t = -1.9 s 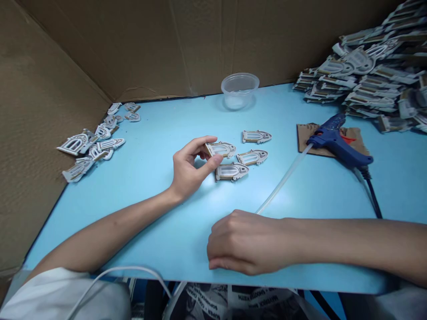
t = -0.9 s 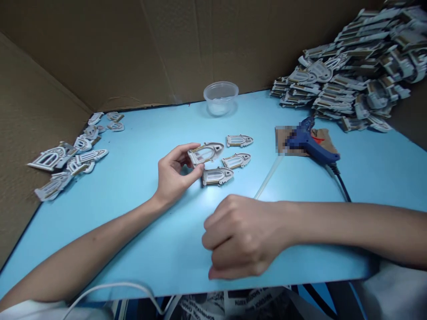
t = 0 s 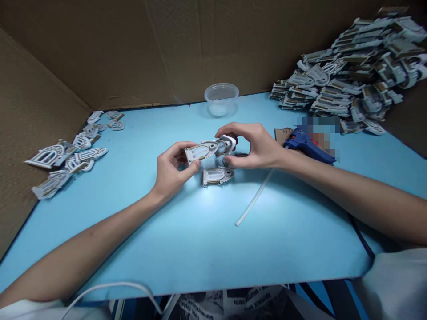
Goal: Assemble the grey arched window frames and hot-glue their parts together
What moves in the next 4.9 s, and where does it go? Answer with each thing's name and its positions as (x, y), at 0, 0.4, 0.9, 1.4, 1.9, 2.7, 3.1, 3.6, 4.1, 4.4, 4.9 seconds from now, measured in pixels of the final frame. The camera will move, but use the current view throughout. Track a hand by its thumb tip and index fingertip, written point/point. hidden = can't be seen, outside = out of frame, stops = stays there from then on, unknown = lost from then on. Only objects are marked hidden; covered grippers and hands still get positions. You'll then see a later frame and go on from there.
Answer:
grey arched window frame: (202, 152) (187, 143) (191, 142) (199, 150) (203, 159) (210, 160) (217, 164) (217, 164) (217, 164) (217, 164) (211, 170)
grey arched window frame: (225, 145) (228, 145) (228, 146) (232, 142) (229, 138) (227, 136) (227, 136) (228, 139) (219, 158) (219, 158) (210, 163)
grey arched window frame: (235, 160) (235, 160) (235, 160) (235, 160) (235, 160) (232, 147) (225, 152) (218, 159) (218, 159) (218, 159) (211, 166)
left hand: (201, 162)/(197, 148) (185, 154)/(185, 144) (188, 155)/(188, 145) (196, 159)/(196, 149) (199, 166)/(202, 155) (205, 169)/(202, 148) (199, 166)/(202, 154) (211, 181)/(199, 163) (213, 193)/(201, 167) (213, 194)/(202, 167) (189, 141)/(190, 150)
right hand: (227, 157)/(219, 141) (229, 162)/(224, 139) (231, 162)/(225, 140) (234, 148)/(229, 138) (238, 145)/(233, 143) (230, 157)/(227, 148) (222, 161)/(224, 152) (233, 146)/(227, 139) (227, 166)/(224, 156) (230, 156)/(226, 146) (210, 193)/(199, 172)

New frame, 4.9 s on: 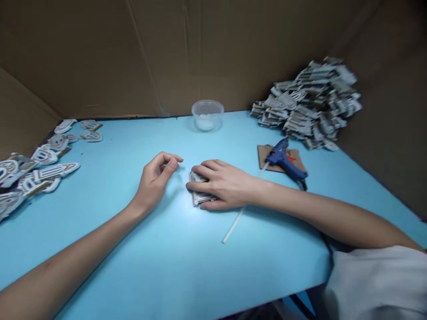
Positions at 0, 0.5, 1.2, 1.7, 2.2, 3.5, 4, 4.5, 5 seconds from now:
grey arched window frame with open slots: hidden hidden hidden hidden hidden (180, 188) (173, 193) (172, 192) (171, 195)
grey arched window frame with open slots: hidden hidden hidden hidden hidden (205, 166) (203, 159) (219, 176) (220, 162)
left hand: (178, 158)/(179, 165) (182, 167)/(180, 170) (183, 172)/(182, 174) (69, 185)/(68, 174) (74, 180)/(66, 167) (195, 194)/(181, 179) (181, 207)/(178, 185) (178, 204)/(181, 181) (187, 205)/(169, 184)
right hand: (200, 209)/(188, 187) (230, 126)/(233, 119) (206, 157)/(213, 157) (133, 159)/(131, 154) (74, 156)/(71, 144) (205, 176)/(195, 162) (213, 177)/(204, 176) (210, 184)/(207, 177) (210, 183)/(206, 176)

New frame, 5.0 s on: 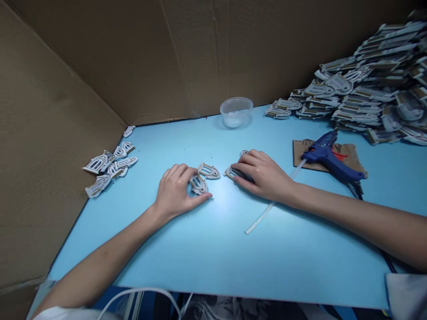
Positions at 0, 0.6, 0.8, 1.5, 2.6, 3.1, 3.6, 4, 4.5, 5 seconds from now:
grey arched window frame with open slots: (126, 163) (126, 163) (126, 163) (126, 163) (126, 163) (130, 158) (182, 183) (188, 202) (195, 192) (196, 191)
grey arched window frame with open slots: (199, 185) (202, 187) (208, 188) stops
grey arched window frame with open slots: (209, 172) (210, 171) (208, 173) (192, 187) (221, 182) (221, 182) (221, 182) (221, 182) (225, 183) (226, 181)
grey arched window frame with open slots: (245, 157) (249, 160) (246, 160) (246, 181) (252, 174) hidden hidden hidden (256, 179) (256, 179)
left hand: (213, 195)/(197, 176) (195, 183)/(208, 178) (200, 184)/(207, 175) (201, 186)/(192, 185) (196, 184)/(201, 183) (133, 162)/(133, 154) (186, 176)/(191, 175) (190, 186)/(187, 185) (199, 185)/(188, 184) (188, 171)/(183, 179)
right hand: (234, 177)/(231, 170) (243, 165)/(239, 161) (245, 170)/(236, 173) (238, 183)/(233, 180) (251, 167)/(244, 166) (247, 171)/(240, 174) (247, 170)/(239, 171) (246, 173)/(238, 173) (243, 180)/(229, 176) (236, 112)/(231, 108)

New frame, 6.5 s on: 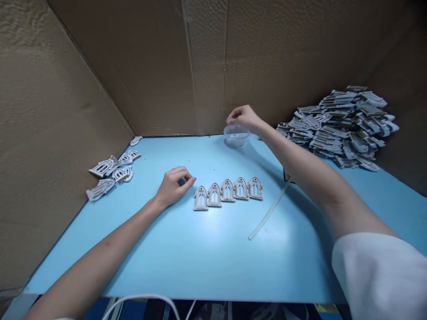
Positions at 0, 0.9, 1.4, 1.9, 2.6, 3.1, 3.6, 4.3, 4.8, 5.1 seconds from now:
translucent window pane: (229, 124) (199, 175) (241, 163) (256, 174) (256, 182) (257, 184) (256, 189) stops
translucent window pane: hidden hidden (204, 186) (206, 185) (206, 185) (205, 185) (207, 187) (218, 187) (248, 181) (246, 181)
translucent window pane: hidden hidden (204, 186) (206, 185) (206, 185) (205, 185) (207, 187) (211, 191) stops
left hand: (195, 177)/(191, 183) (201, 178)/(200, 186) (205, 185)/(205, 191) (204, 185)/(206, 189) (203, 185)/(206, 190) (204, 185)/(207, 190) (208, 189)/(208, 194) (211, 195)/(205, 202) (209, 194)/(205, 201) (209, 193)/(205, 198)
right hand: (228, 125)/(229, 125) (194, 175)/(200, 177) (240, 163)/(238, 162) (260, 171)/(254, 173) (259, 182)/(258, 183) (257, 183)/(256, 183) (253, 177)/(255, 175) (218, 184)/(225, 182) (248, 181)/(249, 182) (250, 179)/(247, 177)

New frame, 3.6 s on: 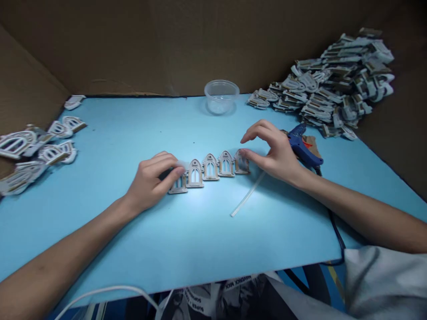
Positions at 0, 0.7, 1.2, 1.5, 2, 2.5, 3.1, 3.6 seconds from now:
translucent window pane: (183, 167) (194, 167) (233, 157) (231, 157) (228, 161) (227, 165) hidden hidden
translucent window pane: (183, 167) (186, 173) (187, 172) (187, 169) (186, 168) (186, 168) (205, 177) (210, 167)
left hand: (183, 169)/(184, 175) (188, 177)/(181, 186) (186, 176)/(180, 184) (185, 174)/(181, 181) (186, 174)/(181, 181) (186, 174)/(181, 180) (204, 184)/(200, 189) (204, 194)/(206, 183)
right hand: (240, 152)/(242, 149) (196, 164)/(206, 159) (233, 157)/(234, 158) (235, 154)/(232, 152) (226, 157)/(228, 157) (224, 162)/(225, 161) (209, 182)/(212, 179) (213, 163)/(211, 159)

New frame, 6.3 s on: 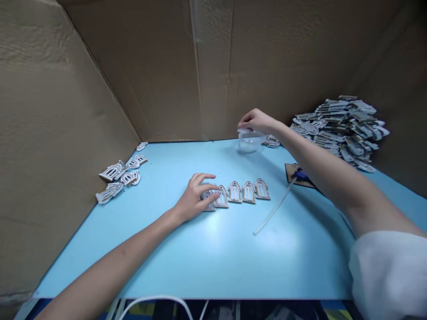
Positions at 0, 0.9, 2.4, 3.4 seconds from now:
translucent window pane: (242, 131) (213, 188) (219, 194) (221, 201)
left hand: (218, 196)/(220, 192) (213, 185)/(212, 190) stops
right hand: (238, 128)/(239, 131) (221, 176)/(223, 176) (219, 190)/(221, 191) (222, 196)/(223, 195)

